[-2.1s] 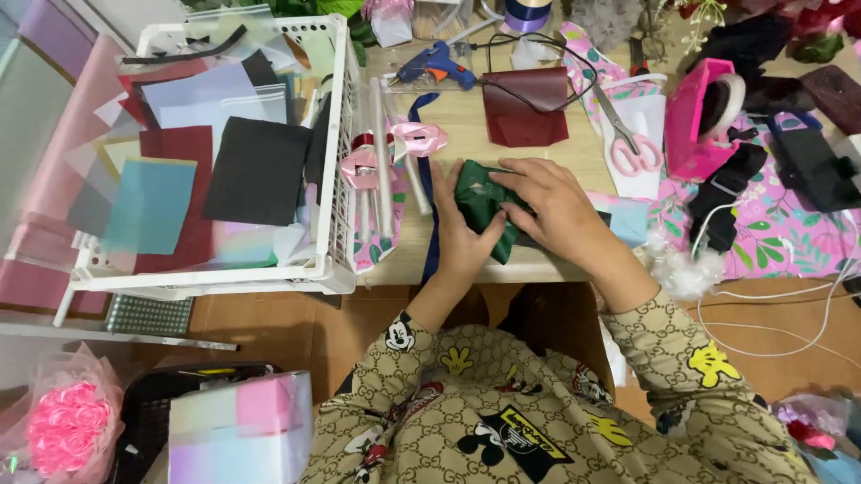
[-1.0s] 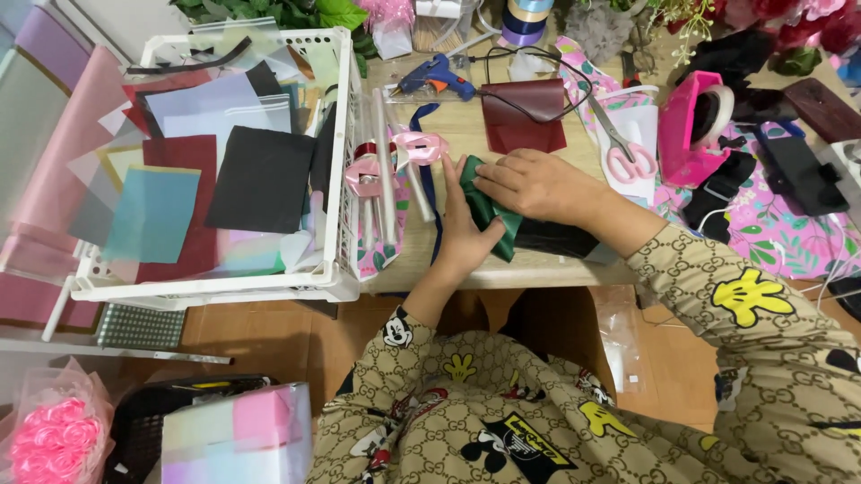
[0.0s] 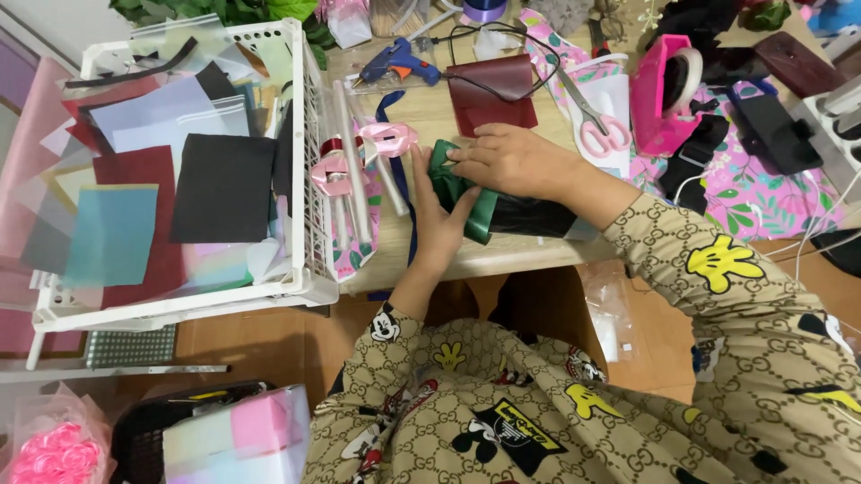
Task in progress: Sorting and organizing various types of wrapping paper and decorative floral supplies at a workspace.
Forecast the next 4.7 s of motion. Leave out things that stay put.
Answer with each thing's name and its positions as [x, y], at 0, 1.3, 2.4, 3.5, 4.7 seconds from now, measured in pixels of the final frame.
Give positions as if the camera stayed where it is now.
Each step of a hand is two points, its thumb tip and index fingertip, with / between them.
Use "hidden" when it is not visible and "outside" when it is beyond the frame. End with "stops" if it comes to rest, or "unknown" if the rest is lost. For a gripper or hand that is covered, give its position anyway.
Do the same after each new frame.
dark green wrapping paper sheet: [460, 191] [460, 182] [465, 171] [491, 152] [408, 155]
left hand: [475, 189]/[406, 146] [500, 189]/[471, 191] [480, 177]/[469, 185] [494, 196]/[467, 195] [496, 203]/[490, 196]
right hand: [457, 173]/[455, 166] [467, 172]/[466, 166] [467, 151]/[466, 148] [493, 183]/[490, 181] [500, 206]/[503, 187]

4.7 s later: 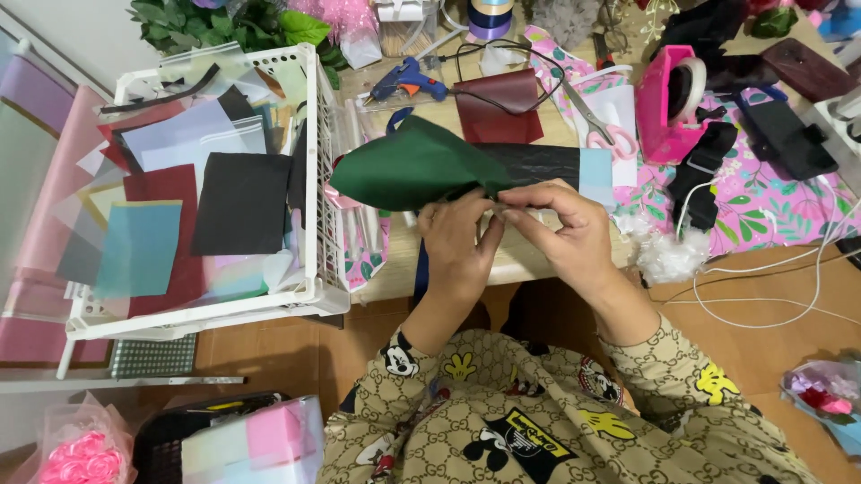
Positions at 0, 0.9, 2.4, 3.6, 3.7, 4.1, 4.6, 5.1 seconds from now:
dark green wrapping paper sheet: [414, 167] [508, 164] [576, 245] [598, 226] [589, 217] [578, 211] [504, 234] [243, 133]
left hand: [501, 211]/[493, 205] [513, 231]/[510, 241] [537, 279]/[526, 276] [435, 185]/[487, 188] [444, 191]/[485, 191] [456, 222]/[463, 215] [400, 262]/[409, 259] [172, 235]/[182, 231]
right hand: [504, 214]/[506, 196] [544, 215]/[542, 211] [634, 260]/[617, 182] [701, 174]/[704, 159] [696, 176]/[702, 157] [690, 192]/[705, 175] [610, 205]/[613, 185] [572, 199]/[566, 192]

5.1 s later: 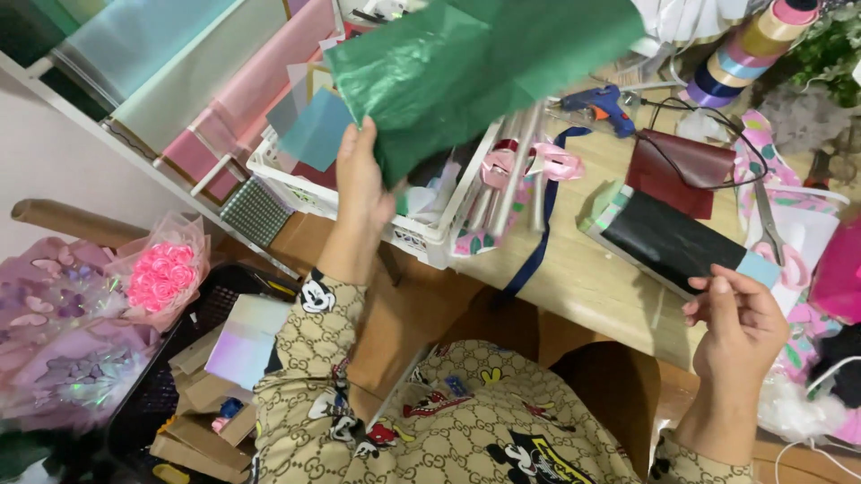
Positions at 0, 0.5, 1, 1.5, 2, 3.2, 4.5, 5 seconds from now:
dark green wrapping paper sheet: [464, 67] [373, 73] [373, 99] stops
glossy black wrapping paper sheet: [673, 242] [669, 233] [710, 217] [704, 279] [739, 265] [680, 298] [697, 250] [747, 269]
pastel paper-covered long box: [677, 246] [698, 228] [737, 205] [710, 234] [766, 253] [736, 296] [734, 227] [765, 246]
left hand: [368, 119]/[376, 120] [338, 111]/[330, 115] [396, 144]/[355, 127] [667, 307]/[595, 197] [672, 325]/[608, 208] [645, 302]/[644, 231] [679, 266]/[615, 186] [682, 277]/[646, 220]
right hand: [719, 279]/[716, 271] [653, 287]/[710, 239] [686, 272]/[722, 248] [651, 312]/[668, 291] [700, 289]/[723, 283] outside [638, 337]/[692, 289] [682, 334]/[711, 310]

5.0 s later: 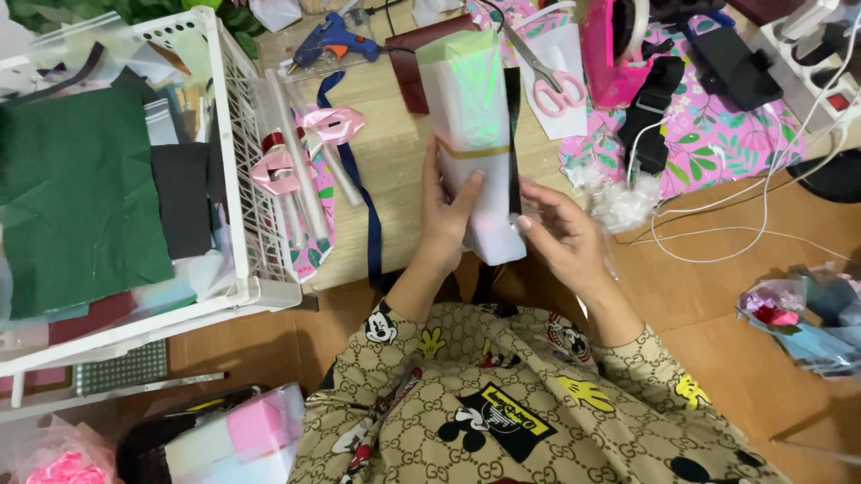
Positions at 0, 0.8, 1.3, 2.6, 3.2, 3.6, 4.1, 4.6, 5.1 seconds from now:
glossy black wrapping paper sheet: [514, 141] [514, 151] [510, 156] [531, 175] [524, 158] [526, 158] [513, 148] [505, 117] [522, 127]
pastel paper-covered long box: [474, 145] [478, 150] [478, 155] [503, 162] [492, 154] [492, 154] [477, 147] [457, 140] [467, 143]
left hand: [484, 174]/[430, 138] [487, 173]/[438, 142] [483, 177]/[439, 147] [497, 183]/[456, 151] [495, 180]/[447, 146] [497, 177]/[452, 145] [481, 169]/[435, 142] [476, 168]/[411, 138] [491, 176]/[417, 137]
right hand: [519, 219]/[525, 183] [625, 213]/[612, 206] [619, 208]/[616, 201] [627, 217]/[623, 209] [624, 217]/[623, 214] [615, 231]/[609, 222] [614, 216]/[631, 184] [489, 228]/[486, 197] [498, 217]/[510, 207]

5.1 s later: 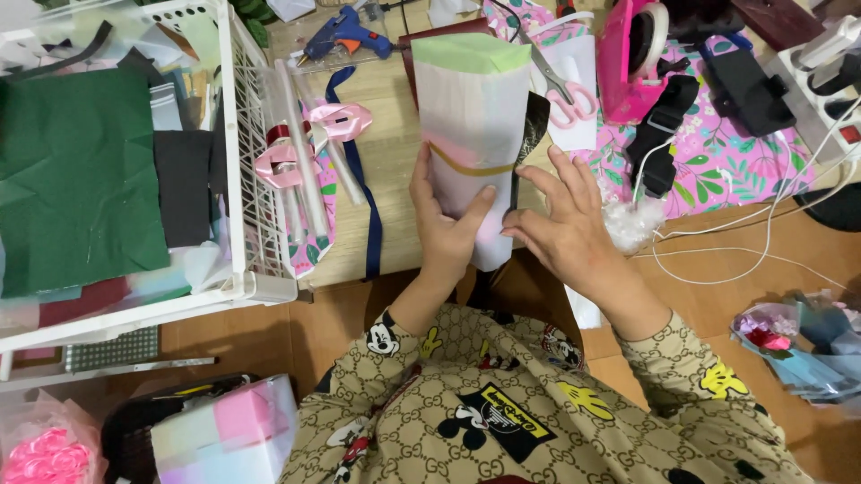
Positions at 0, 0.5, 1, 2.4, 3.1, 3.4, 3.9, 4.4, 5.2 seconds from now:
glossy black wrapping paper sheet: [530, 141] [535, 151] [502, 174] [492, 196] [492, 169] [487, 177] [455, 171] [449, 171] [441, 148]
pastel paper-covered long box: [474, 155] [496, 165] [459, 175] [421, 151] [421, 151] [421, 151] [421, 151] [421, 151] [401, 138]
left hand: [495, 189]/[423, 143] [493, 179]/[457, 154] [484, 206]/[463, 184] [475, 205]/[466, 210] [463, 198]/[465, 208] [428, 188]/[436, 197] [388, 188]/[396, 196] [386, 192]/[392, 195] [354, 175]/[372, 178]
right hand: [499, 229]/[512, 220] [504, 239]/[502, 235] [493, 200]/[493, 192] [473, 186]/[472, 178] [490, 213]/[488, 209] [546, 210]/[548, 208] [624, 227]/[635, 226] [605, 219]/[634, 190] [430, 216]/[418, 181]

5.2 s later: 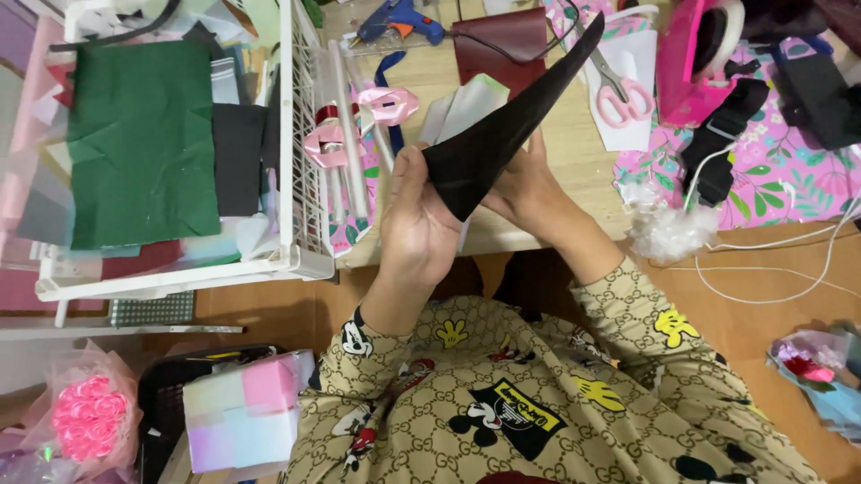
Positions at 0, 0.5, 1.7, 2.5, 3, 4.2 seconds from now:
glossy black wrapping paper sheet: [500, 132] [466, 102] [347, 59] [290, 69] [424, 82] [504, 113]
pastel paper-covered long box: [464, 118] [478, 181] [504, 172] [528, 134] stops
left hand: [411, 153]/[428, 158] [355, 136]/[382, 132] [259, 151]/[275, 141] [218, 182]/[221, 159] [389, 145]/[368, 126] [467, 188]/[424, 145]
right hand: [474, 202]/[466, 166] [458, 214]/[449, 169] [492, 179]/[471, 138] [440, 174]/[420, 121] [452, 190]/[448, 180] [674, 222]/[685, 220]

